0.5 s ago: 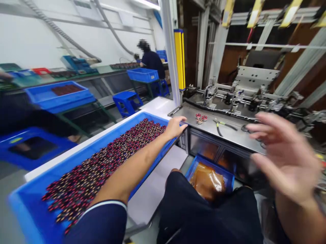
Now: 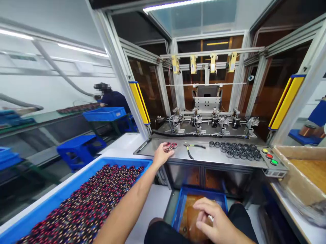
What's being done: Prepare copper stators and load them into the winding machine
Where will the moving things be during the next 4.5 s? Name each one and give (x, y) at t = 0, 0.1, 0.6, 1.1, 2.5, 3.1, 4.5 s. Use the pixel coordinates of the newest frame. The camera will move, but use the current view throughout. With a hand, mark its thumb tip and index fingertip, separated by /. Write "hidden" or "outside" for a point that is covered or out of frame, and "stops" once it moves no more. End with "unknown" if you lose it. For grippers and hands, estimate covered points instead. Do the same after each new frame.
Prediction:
copper-wound stator: (167, 149) (166, 151) (165, 152) (183, 193) (189, 199) (191, 198) (191, 204)
left hand: (171, 149)/(169, 146) (171, 149)/(170, 147) (173, 155)/(168, 144) (189, 205)/(173, 179) (198, 214)/(183, 177) (199, 208)/(192, 186) (198, 212)/(196, 194)
right hand: (197, 227)/(191, 215) (198, 228)/(191, 216) (204, 208)/(199, 202) (187, 195)/(195, 205) (197, 202)/(205, 213) (197, 211)/(201, 214) (198, 203)/(201, 197)

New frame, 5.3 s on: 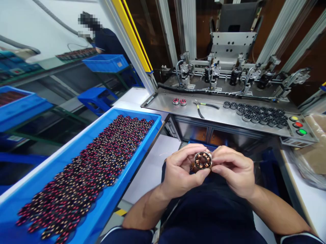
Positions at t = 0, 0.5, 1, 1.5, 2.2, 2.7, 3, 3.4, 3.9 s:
copper-wound stator: (203, 161) (202, 163) (202, 164) (202, 161) (210, 165) (211, 160) (210, 157) (211, 155) (210, 158)
left hand: (211, 171)/(209, 151) (206, 171)/(208, 153) (207, 175)/(210, 156) (208, 169)/(209, 151) (217, 179)/(219, 161) (221, 172)/(213, 151) (221, 176)/(210, 145) (206, 164)/(213, 153) (196, 177)/(197, 155)
right hand: (211, 170)/(211, 163) (215, 165)/(217, 168) (215, 168)/(213, 169) (215, 173)/(216, 165) (216, 177)/(214, 178) (222, 164)/(219, 164) (222, 159)/(218, 162) (221, 155)/(219, 160) (220, 153)/(219, 161)

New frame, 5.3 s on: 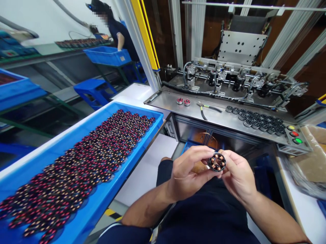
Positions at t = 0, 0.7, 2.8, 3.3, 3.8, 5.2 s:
copper-wound stator: (217, 162) (220, 166) (214, 163) (212, 163) (208, 158) (214, 157)
left hand: (219, 173)/(217, 156) (209, 169)/(215, 155) (199, 162)/(218, 163) (198, 169)/(209, 152) (214, 175)/(203, 146) (223, 168)/(218, 147)
right hand: (222, 154)/(220, 165) (231, 165)/(229, 170) unknown

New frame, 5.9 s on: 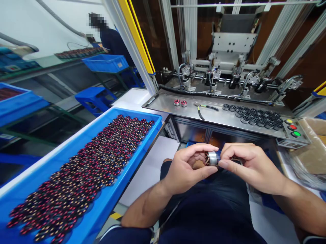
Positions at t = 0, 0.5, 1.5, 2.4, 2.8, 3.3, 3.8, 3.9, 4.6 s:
copper-wound stator: (212, 159) (212, 159) (179, 143) (196, 147) (195, 147) (194, 149) (192, 151) (193, 152) (196, 155)
cutting pliers with green and black handles: (202, 108) (202, 108) (203, 108) (217, 172) (214, 171) (215, 172) (211, 170) (210, 169) (213, 169)
left hand: (218, 172)/(216, 150) (214, 169)/(218, 149) (181, 144)/(181, 136) (202, 155)/(199, 138) (201, 156)/(198, 139) (199, 158)/(197, 140) (194, 153)/(194, 144) (194, 155)/(195, 145) (196, 162)/(197, 150)
right hand: (218, 162)/(224, 171) (222, 166)/(220, 162) (204, 111)/(204, 108) (218, 187)/(211, 163) (215, 186)/(208, 162) (216, 184)/(209, 163) (213, 185)/(205, 161) (213, 185)/(205, 161) (214, 182)/(207, 158)

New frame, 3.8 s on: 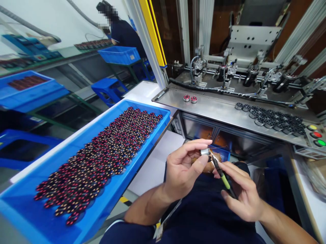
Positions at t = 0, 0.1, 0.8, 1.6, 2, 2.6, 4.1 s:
copper-wound stator: (206, 154) (206, 155) (209, 159) (209, 159) (210, 160) (208, 158) (208, 155)
cutting pliers with green and black handles: (222, 174) (221, 174) (224, 173) (223, 175) (224, 176) (237, 174) (229, 177)
left hand: (206, 156)/(209, 147) (207, 158)/(209, 148) (208, 166)/(212, 154) (208, 168)/(213, 158) (209, 169)/(215, 159) (210, 166)/(208, 152) (205, 162)/(208, 153)
right hand: (222, 190)/(217, 164) (222, 190)/(217, 165) (225, 188)/(220, 162) (225, 190)/(217, 165) (226, 192)/(218, 167) (238, 191)/(230, 166) (232, 198)/(219, 172)

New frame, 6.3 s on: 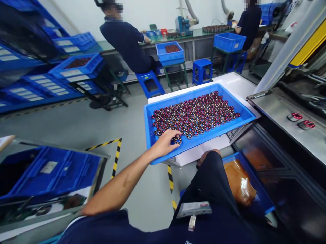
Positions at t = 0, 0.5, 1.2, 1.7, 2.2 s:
red-wound stator: (295, 117) (295, 117) (295, 117) (291, 118) outside
left hand: (178, 145)/(182, 135) (188, 138)/(191, 126) (295, 118)/(295, 113) (305, 117)/(303, 113) outside

